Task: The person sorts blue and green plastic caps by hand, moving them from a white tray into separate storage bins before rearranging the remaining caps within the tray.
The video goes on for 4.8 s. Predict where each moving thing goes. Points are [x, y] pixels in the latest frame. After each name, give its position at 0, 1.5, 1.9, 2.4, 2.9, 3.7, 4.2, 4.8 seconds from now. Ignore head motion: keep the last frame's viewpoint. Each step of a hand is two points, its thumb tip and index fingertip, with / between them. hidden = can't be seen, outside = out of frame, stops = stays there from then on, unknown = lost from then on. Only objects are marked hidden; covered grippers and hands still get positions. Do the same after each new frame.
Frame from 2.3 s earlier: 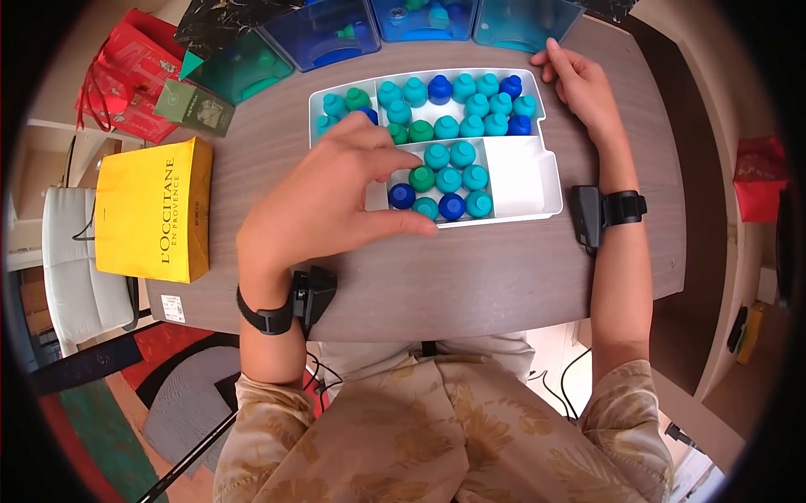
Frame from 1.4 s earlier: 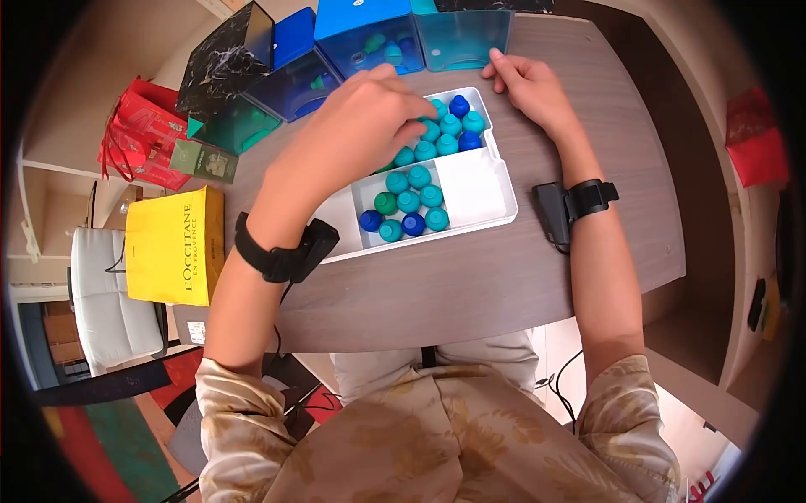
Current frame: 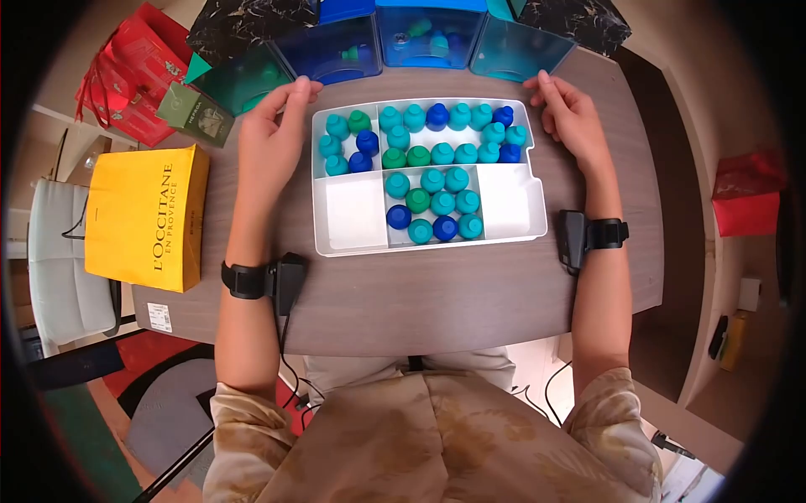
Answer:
teal plastic cap: [494, 133] [489, 179] stops
teal plastic cap: [515, 136] [515, 136] [515, 136] [531, 159] [510, 177] stops
teal plastic cap: [398, 137] [398, 137] [398, 137] [398, 137] [398, 137] [406, 123] [498, 202] [494, 201]
left hand: [306, 83]/[316, 94] [305, 81]/[329, 103] stops
right hand: [539, 75]/[526, 89] [506, 180]/[499, 166] [534, 135]/[530, 118] [546, 161]/[542, 144] [528, 182]/[519, 163] [420, 130]/[421, 111] [508, 215]/[506, 195] [509, 118]/[509, 101]

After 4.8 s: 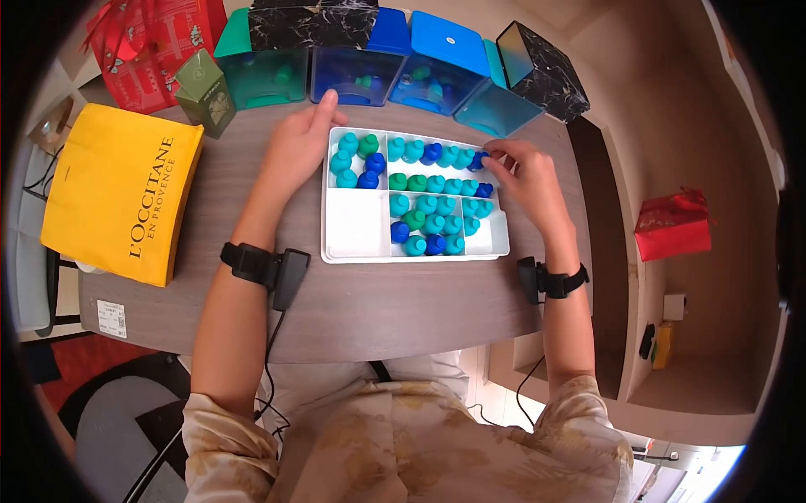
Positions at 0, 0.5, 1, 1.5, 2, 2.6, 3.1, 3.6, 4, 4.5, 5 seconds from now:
blue plastic cap: [477, 161] [501, 228] [486, 227] stops
teal plastic cap: [463, 158] [463, 158] [463, 158] [475, 157] [475, 244] stops
teal plastic cap: [448, 155] [448, 155] [448, 155] [448, 155] [448, 155] [448, 155] [492, 243] stops
left hand: [334, 95]/[336, 125] [335, 95]/[338, 125] [335, 95]/[337, 125] [334, 95]/[337, 125] [333, 95]/[337, 124] [334, 95]/[337, 125] [335, 95]/[338, 125] [339, 97]/[340, 117] [363, 128]/[359, 119] [426, 158]/[430, 139] [437, 154]/[437, 137]
right hand: [491, 163]/[493, 150] [518, 232]/[519, 217] [508, 204]/[510, 194] [491, 163]/[494, 152] [491, 251]/[492, 240] [461, 157]/[466, 147] [507, 248]/[509, 238] [521, 139]/[507, 151] [502, 130]/[486, 144] stops

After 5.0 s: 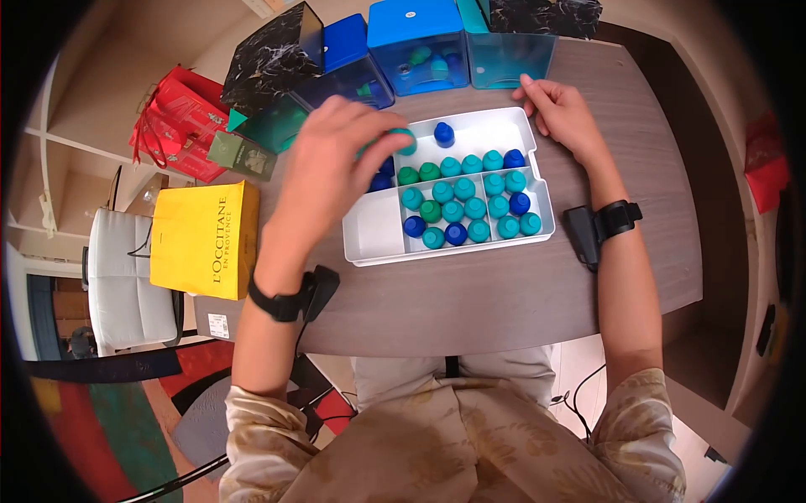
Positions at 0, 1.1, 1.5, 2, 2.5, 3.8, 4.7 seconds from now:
teal plastic cap: [403, 141] [389, 202] stops
green plastic cap: [428, 172] [422, 160] [367, 216] [369, 211] stops
teal plastic cap: [471, 165] [471, 165] [471, 165] [471, 165] [425, 133] hidden hidden
blue plastic cap: [514, 158] [514, 158] [514, 158] [514, 158] [514, 158] [518, 158] [390, 245]
left hand: [399, 145]/[394, 128] [419, 162]/[419, 145] [361, 221]/[359, 204] [421, 184]/[419, 160] [415, 147]/[417, 124] [518, 162]/[523, 148] [382, 253]/[384, 237]

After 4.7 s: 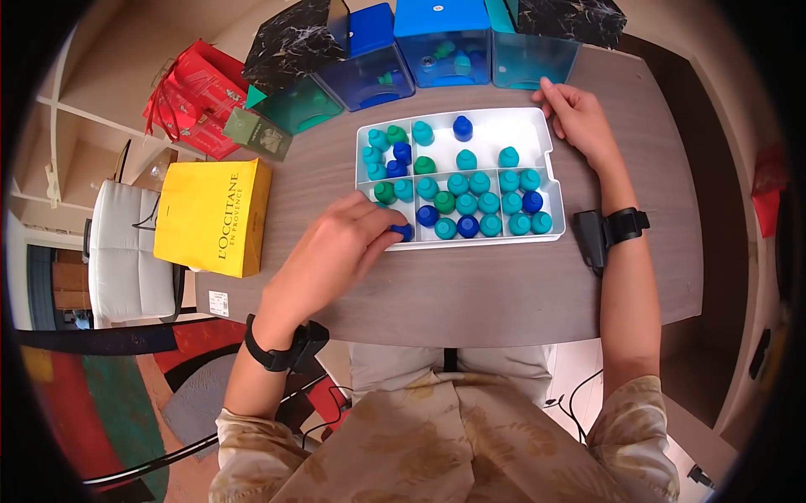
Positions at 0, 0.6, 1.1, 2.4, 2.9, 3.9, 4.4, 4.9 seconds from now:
blue plastic cap: [531, 201] [531, 201] [531, 201] [531, 201] [531, 201] [532, 198] [500, 131] [497, 141]
left hand: [394, 239]/[397, 223] [321, 112]/[345, 121] [361, 125]/[375, 129] unknown
right hand: [541, 82]/[535, 103] [536, 87]/[531, 103] [529, 114]/[525, 112] [534, 115]/[523, 96] [531, 133]/[519, 114] [541, 199]/[536, 183] [505, 131]/[502, 120] [516, 184]/[511, 169]

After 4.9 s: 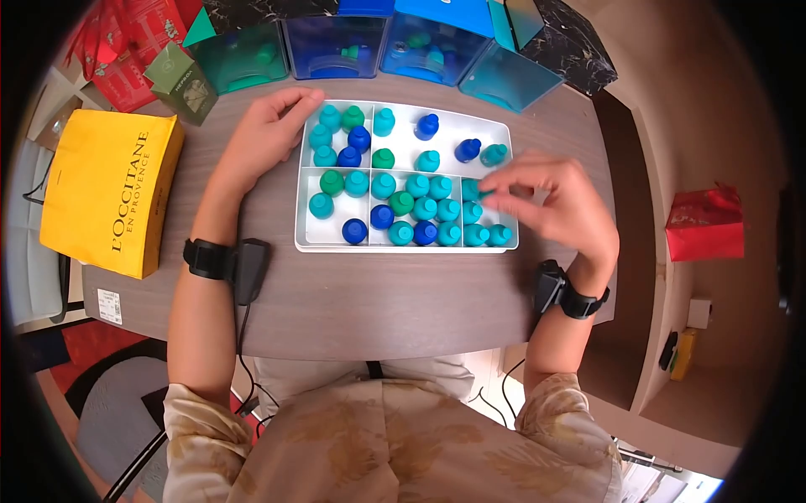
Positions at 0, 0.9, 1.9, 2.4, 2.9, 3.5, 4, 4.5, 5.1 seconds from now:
teal plastic cap: [470, 189] [470, 189] [470, 189] [470, 189] [470, 189] [486, 147] [477, 169] hidden hidden
teal plastic cap: [472, 211] [492, 131] [479, 133] stops
teal plastic cap: [440, 186] [440, 186] [440, 186] [440, 186] [440, 186] [440, 186] [440, 186] [441, 186] [415, 134]
right hand: [493, 199]/[490, 182] [505, 131]/[509, 118] [500, 159]/[502, 139] [482, 152]/[484, 135] [489, 171]/[488, 150] [503, 161]/[501, 143] [494, 172]/[489, 157] [455, 187]/[448, 173] [437, 134]/[431, 122]

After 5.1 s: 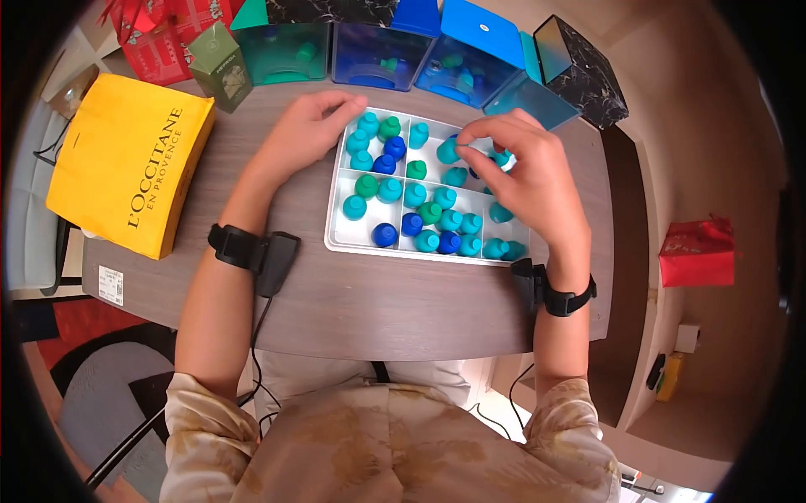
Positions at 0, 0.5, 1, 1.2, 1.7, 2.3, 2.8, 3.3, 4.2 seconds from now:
teal plastic cap: [448, 151] [433, 158] stops
left hand: [364, 103]/[362, 112] [366, 103]/[361, 113] [366, 102]/[365, 117] [366, 102]/[363, 116] [362, 102]/[364, 115] [363, 102]/[362, 116] [402, 90]/[400, 83] [482, 178]/[481, 166] [473, 149]/[472, 136]
right hand: [474, 154]/[471, 142] [473, 139]/[473, 134] [531, 128]/[514, 139] [528, 130]/[509, 143] stops

